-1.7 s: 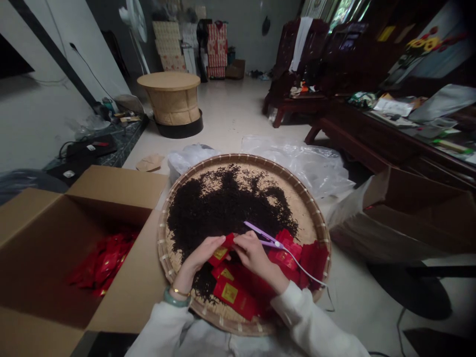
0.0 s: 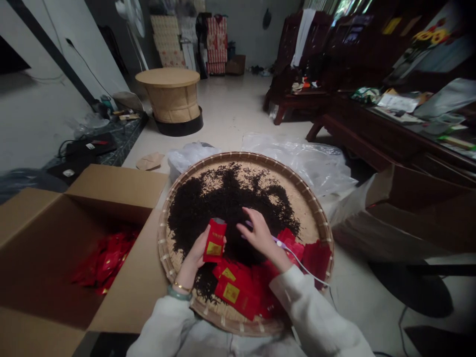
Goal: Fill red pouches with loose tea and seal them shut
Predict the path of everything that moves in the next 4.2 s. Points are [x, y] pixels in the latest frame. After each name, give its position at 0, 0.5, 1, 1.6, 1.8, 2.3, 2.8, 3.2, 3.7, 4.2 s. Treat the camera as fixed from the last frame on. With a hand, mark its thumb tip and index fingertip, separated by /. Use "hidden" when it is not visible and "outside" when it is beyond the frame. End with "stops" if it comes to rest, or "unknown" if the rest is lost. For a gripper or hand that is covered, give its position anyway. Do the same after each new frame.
red pouch with gold label: [215, 241] [209, 236] [210, 236] [219, 239] [221, 236] [219, 237] [219, 237] [220, 241] [222, 241] [230, 234]
left hand: [211, 223]/[223, 232] [201, 219]/[218, 225] [203, 220]/[216, 227] [217, 224]/[225, 223] [221, 223]/[228, 219] [215, 224]/[221, 217] [212, 238]/[220, 212] [211, 236]/[224, 216] [218, 238]/[229, 229] [231, 251]/[230, 247]
right hand: [237, 225]/[239, 210] [231, 245]/[219, 216] [232, 223]/[231, 214] [253, 193]/[239, 197] [252, 192]/[233, 200] [244, 205]/[223, 201] [233, 226]/[224, 217] [229, 228]/[226, 229] [228, 228]/[227, 233] [236, 219]/[236, 226]

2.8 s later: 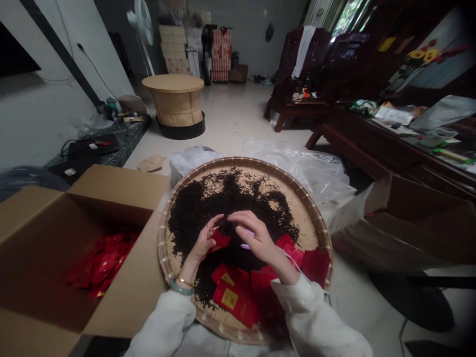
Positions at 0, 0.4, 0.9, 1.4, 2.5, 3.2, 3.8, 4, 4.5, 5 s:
red pouch with gold label: [220, 240] [221, 244] [223, 245] [231, 237] [231, 250] [232, 248] [233, 257] [234, 257] [228, 248] [231, 251]
left hand: [213, 240]/[222, 215] [212, 239]/[225, 219] [220, 241]/[230, 233] [231, 255]/[230, 251] [239, 261]/[234, 254] [236, 236]/[239, 235] [245, 249]/[244, 245] [246, 252]/[244, 245] [238, 242]/[236, 234] [243, 249]/[241, 241]
right hand: [235, 229]/[226, 220] [230, 231]/[228, 232] [229, 231]/[228, 236] [237, 222]/[237, 229] [232, 245]/[236, 242] [235, 230]/[235, 228] [234, 236]/[237, 240] [235, 234]/[238, 239] [258, 252]/[254, 234] [252, 244]/[249, 231]

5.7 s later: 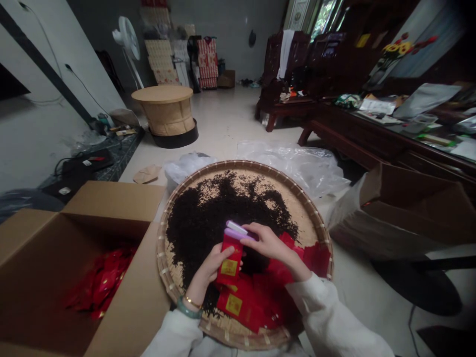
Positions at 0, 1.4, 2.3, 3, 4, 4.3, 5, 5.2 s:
red pouch with gold label: [230, 261] [227, 278] [227, 267] [218, 259] [231, 269] [229, 269] [218, 255] [222, 259]
purple heat sealer: [245, 236] [262, 238] stops
left hand: [233, 245]/[237, 245] [227, 244]/[243, 266] [224, 246]/[236, 267] [208, 266]/[225, 250] [226, 252]/[238, 265] [225, 252]/[237, 270] [207, 242]/[229, 249] [209, 240]/[236, 255]
right hand: [241, 239]/[238, 230] [237, 284]/[234, 275] [235, 275]/[231, 273] [231, 278]/[221, 263] [235, 279]/[240, 269] [235, 274]/[238, 275] [229, 240]/[222, 229] [227, 256]/[234, 251]

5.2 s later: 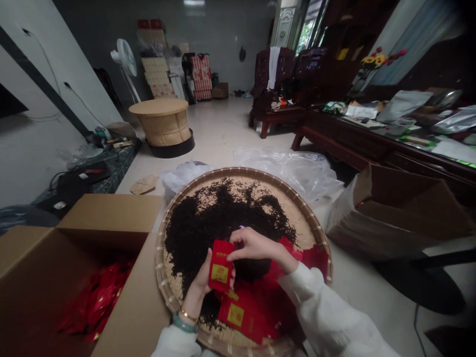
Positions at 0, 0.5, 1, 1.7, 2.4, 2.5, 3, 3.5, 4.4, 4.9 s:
red pouch with gold label: [222, 266] [225, 255] [229, 266] [227, 261] [230, 266] [232, 268] [232, 269] [231, 274] [229, 277] [228, 271]
purple heat sealer: [257, 240] [257, 240] [257, 240] [255, 241] [247, 246] [242, 249] stops
left hand: [209, 247]/[235, 261] [227, 247]/[227, 242] [233, 252]/[233, 251] [235, 257]/[234, 249] [240, 265]/[241, 259] [242, 267]/[241, 259] [236, 257]/[240, 252] [227, 245]/[235, 245] [228, 247]/[235, 247] [224, 247]/[240, 258]
right hand: [226, 262]/[233, 257] [228, 241]/[229, 235] [230, 243]/[232, 247] [252, 249]/[251, 232] [248, 256]/[242, 241] [243, 261]/[237, 246] [241, 255]/[236, 249] [238, 257]/[234, 249] [233, 256]/[232, 251] [235, 252]/[235, 251]

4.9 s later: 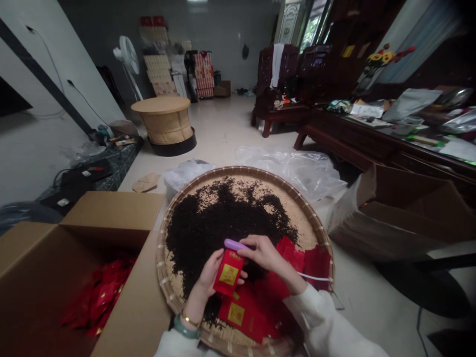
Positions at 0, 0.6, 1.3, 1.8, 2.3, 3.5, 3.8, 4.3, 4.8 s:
red pouch with gold label: [229, 271] [227, 266] [231, 271] [230, 265] [232, 273] [86, 241] hidden hidden hidden
purple heat sealer: [242, 248] [248, 249] [245, 247] [254, 237] [261, 249] stops
red pouch with gold label: [242, 318] [242, 318] [242, 318] [242, 318] [242, 318] [242, 318] [238, 322] [234, 278] [233, 284]
left hand: [225, 247]/[241, 258] [222, 245]/[237, 258] [228, 247]/[242, 257] [231, 247]/[230, 247] [231, 247]/[230, 252] [108, 247]/[132, 217] [168, 238]/[193, 225] [236, 274]/[235, 286] [233, 277]/[235, 278]
right hand: [236, 251]/[236, 251] [242, 258]/[241, 246] [238, 249]/[238, 249] [249, 242]/[249, 235] [231, 247]/[236, 259] [236, 297]/[239, 295] [238, 303]/[230, 303] [236, 262]/[231, 259] [242, 266]/[240, 260]

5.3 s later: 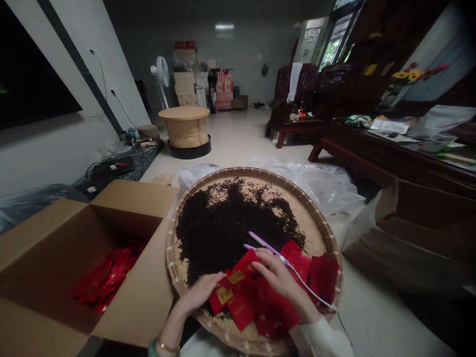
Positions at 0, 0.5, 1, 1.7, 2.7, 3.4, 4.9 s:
red pouch with gold label: [242, 271] [234, 242] [230, 253] [227, 247] [217, 240] [224, 240] [220, 234]
left hand: [225, 272]/[232, 278] [228, 241]/[238, 257] [231, 255]/[241, 261] [233, 238]/[242, 250] [217, 230]/[231, 233] [220, 230]/[234, 235] [221, 235]/[233, 230]
right hand: [251, 261]/[251, 271] [236, 251]/[232, 254] [237, 263]/[232, 269] [226, 248]/[242, 258] [223, 219]/[223, 212] [249, 208]/[244, 210] [229, 244]/[223, 238]

